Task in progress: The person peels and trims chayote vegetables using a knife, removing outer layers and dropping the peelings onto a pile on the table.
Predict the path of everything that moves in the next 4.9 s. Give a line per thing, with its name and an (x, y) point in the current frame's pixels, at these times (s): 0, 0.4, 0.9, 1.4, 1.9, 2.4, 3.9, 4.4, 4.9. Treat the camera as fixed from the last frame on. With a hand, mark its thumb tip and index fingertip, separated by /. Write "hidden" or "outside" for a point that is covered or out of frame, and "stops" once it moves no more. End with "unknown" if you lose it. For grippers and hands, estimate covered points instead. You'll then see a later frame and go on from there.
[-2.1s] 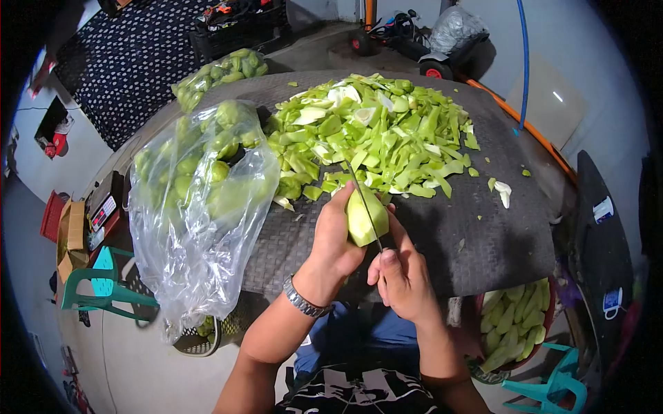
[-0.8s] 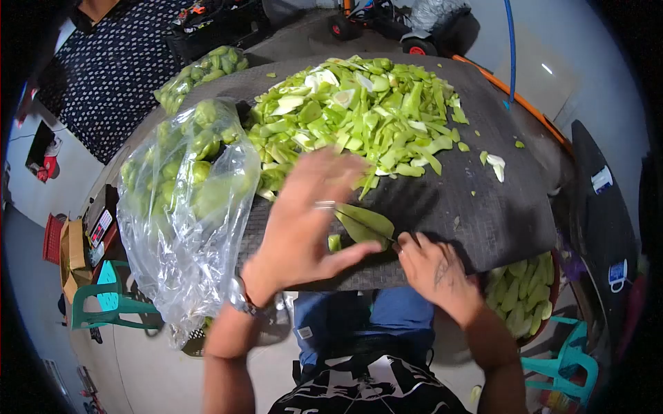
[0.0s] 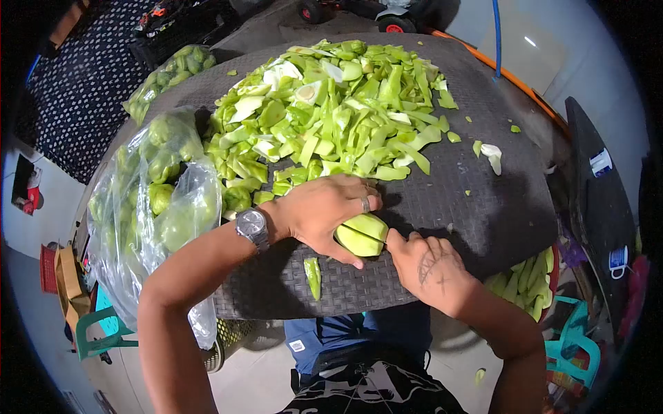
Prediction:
large kitchen knife: (368, 236) (387, 236) (468, 213) (425, 213) (401, 218) (450, 253) (362, 90) (333, 127) (341, 125)
peeled chayote half: (357, 242) (352, 245) (351, 238) (358, 267) (375, 287) (360, 282) (321, 161) (315, 170) (295, 158)
peeled chayote half: (369, 226) (374, 203) stops
left hand: (358, 255)/(374, 207) (366, 251)/(359, 189) (368, 252)/(347, 222) (351, 243)/(343, 235) (371, 310)/(382, 258) (384, 289)/(379, 261) (337, 154)/(337, 140) (321, 180)/(317, 155) (296, 158)/(288, 141)
right hand: (403, 260)/(397, 240) (398, 250)/(406, 256) (454, 261)/(439, 244) (410, 268)/(403, 248) (388, 261)/(401, 249) (426, 255)/(440, 238) (375, 100)/(381, 121) (328, 159)/(335, 169) (328, 149)/(323, 163)

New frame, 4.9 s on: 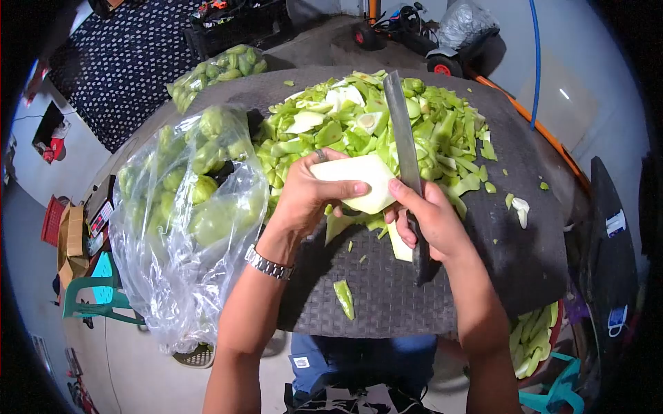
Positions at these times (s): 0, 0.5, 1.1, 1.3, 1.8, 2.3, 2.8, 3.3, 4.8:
large kitchen knife: (407, 160) (366, 178) (330, 216) (327, 217) (336, 212) (341, 213) (347, 205) (364, 203) (351, 213)
peeled chayote half: (358, 182) (331, 182) (286, 169) (286, 170) (300, 178) (310, 178) (293, 166) (298, 165) (316, 175)
left hand: (361, 182)/(354, 164) (292, 149)/(341, 154) (243, 148)/(290, 148) (242, 150)/(290, 149) (252, 160)/(305, 160) (275, 157)/(312, 160) (260, 144)/(299, 142) (271, 139)/(304, 134) (287, 154)/(329, 153)
right hand: (393, 181)/(382, 192) (381, 193)/(383, 229) (348, 238)/(379, 235) (346, 239)/(377, 235) (349, 235)/(378, 229) (349, 240)/(375, 230) (366, 230)/(375, 222) (379, 226)/(370, 184) (357, 234)/(355, 194)

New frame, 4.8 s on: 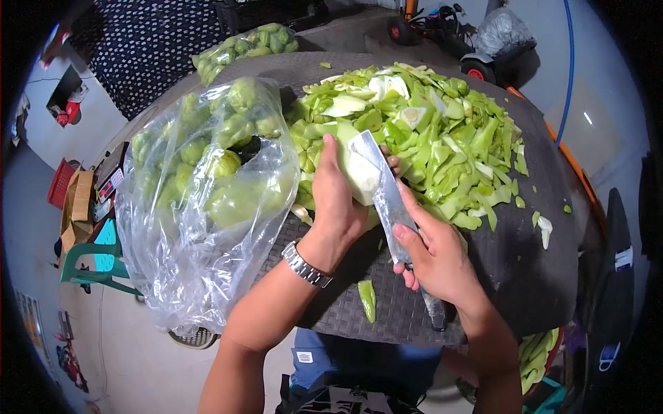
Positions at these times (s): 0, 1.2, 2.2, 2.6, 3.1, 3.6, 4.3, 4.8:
large kitchen knife: (392, 210) (369, 196) (441, 161) (450, 174) (594, 195) (565, 349) (536, 338) (559, 334)
peeled chayote half: (357, 164) (342, 154) (372, 167) (411, 182) (569, 193) (560, 343) (549, 340) hidden
peeled chayote half: (436, 244) (436, 244) (436, 244) (436, 244) (453, 247) (440, 250) (427, 222) (420, 206)
left hand: (328, 137)/(374, 143) (311, 131)/(349, 128) (381, 179)/(393, 155) (408, 161)/(424, 166) (453, 251)/(462, 207) (439, 286)/(441, 223) (449, 227)/(425, 211) (438, 192)/(433, 187)
right hand: (397, 234)/(397, 190) (413, 237)/(390, 197) (441, 197)/(441, 193) (419, 205)/(424, 198) (576, 203)/(561, 202) (561, 342)/(559, 342) (534, 334)/(536, 347) (536, 345)/(538, 354)

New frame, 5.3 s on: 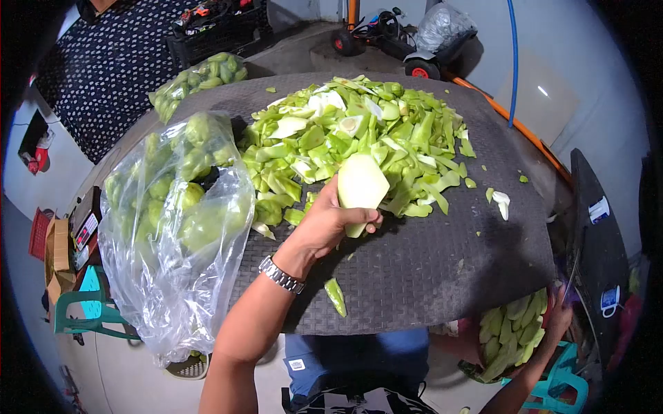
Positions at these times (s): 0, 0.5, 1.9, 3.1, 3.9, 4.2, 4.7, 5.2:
large kitchen knife: (570, 282) (412, 168) (370, 203) (375, 195) (363, 236) (365, 252) (360, 244) (356, 239)
peeled chayote half: (362, 187) (341, 187) (380, 194) (351, 203) (323, 193) (328, 201) (334, 209) (333, 212)
left hand: (376, 201)/(372, 176) (341, 169)/(348, 166) (377, 219)/(368, 188) (330, 172)/(351, 172) (289, 159)/(332, 163) (297, 165)/(340, 175) (304, 175)/(343, 180) (290, 179)/(339, 181)
right hand: (560, 287)/(557, 306) (398, 192)/(401, 205) (369, 219)/(394, 163) (374, 205)/(372, 220) (377, 257)/(399, 262) (373, 274)/(398, 275) (367, 267)/(393, 269) (364, 261)/(388, 263)

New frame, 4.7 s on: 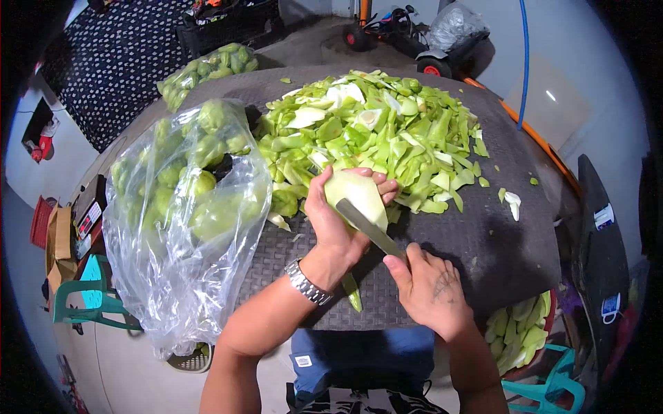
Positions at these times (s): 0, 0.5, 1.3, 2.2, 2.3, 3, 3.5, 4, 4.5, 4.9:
large kitchen knife: (380, 238) (376, 233) (417, 237) (401, 254) (399, 256) (399, 258) (434, 227) (449, 237) (566, 278) (559, 310)
peeled chayote half: (356, 201) (355, 204) (363, 197) (373, 214) (372, 215) (372, 205) (378, 203) (405, 231) (545, 282) hidden
left hand: (327, 165)/(366, 172) (312, 169)/(362, 172) (330, 147)/(374, 167) (350, 165)/(391, 184) (348, 168)/(389, 185) (349, 155)/(389, 181) (381, 187)/(396, 189) (394, 179)/(422, 202) (356, 211)/(352, 199) (216, 199)/(218, 187)
right hand: (388, 261)/(411, 264) (385, 255)/(406, 257) (419, 265)/(427, 232) (402, 278)/(407, 241) (398, 277)/(403, 241) (401, 276)/(398, 241) (440, 226)/(424, 207) (423, 250)/(428, 237) (549, 284)/(551, 274) (541, 318)/(553, 322)

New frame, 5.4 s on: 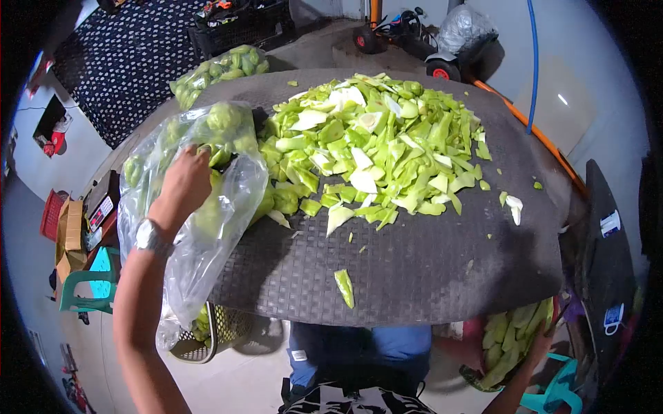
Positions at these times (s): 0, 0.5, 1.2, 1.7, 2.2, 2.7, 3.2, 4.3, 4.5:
large kitchen knife: (560, 313) (563, 326) (568, 308) (566, 302) (495, 181) (399, 295) (391, 234) (374, 201) (371, 189)
whole unpeeled green chayote: hidden hidden (208, 184) (203, 184) (296, 187) (224, 157) (306, 174) (375, 180) (384, 186)
strip of green chayote peel: (344, 288) (344, 288) (344, 288) (344, 288) (344, 288) (346, 269) hidden hidden hidden
left hand: (206, 171)/(206, 155) (225, 155)/(222, 145) (210, 181)/(199, 182) (220, 166)/(216, 173) (310, 200)/(315, 167) (222, 144)/(233, 135) (317, 168)/(318, 152) (378, 204)/(376, 181) (387, 210)/(379, 185)
right hand: (542, 322)/(554, 321) (548, 331)/(554, 339) (555, 306)/(561, 309) (570, 304)/(560, 295) (488, 195)/(476, 226) (395, 313)/(435, 287) (382, 248)/(422, 235) (372, 219)/(393, 165) (375, 208)/(400, 165)

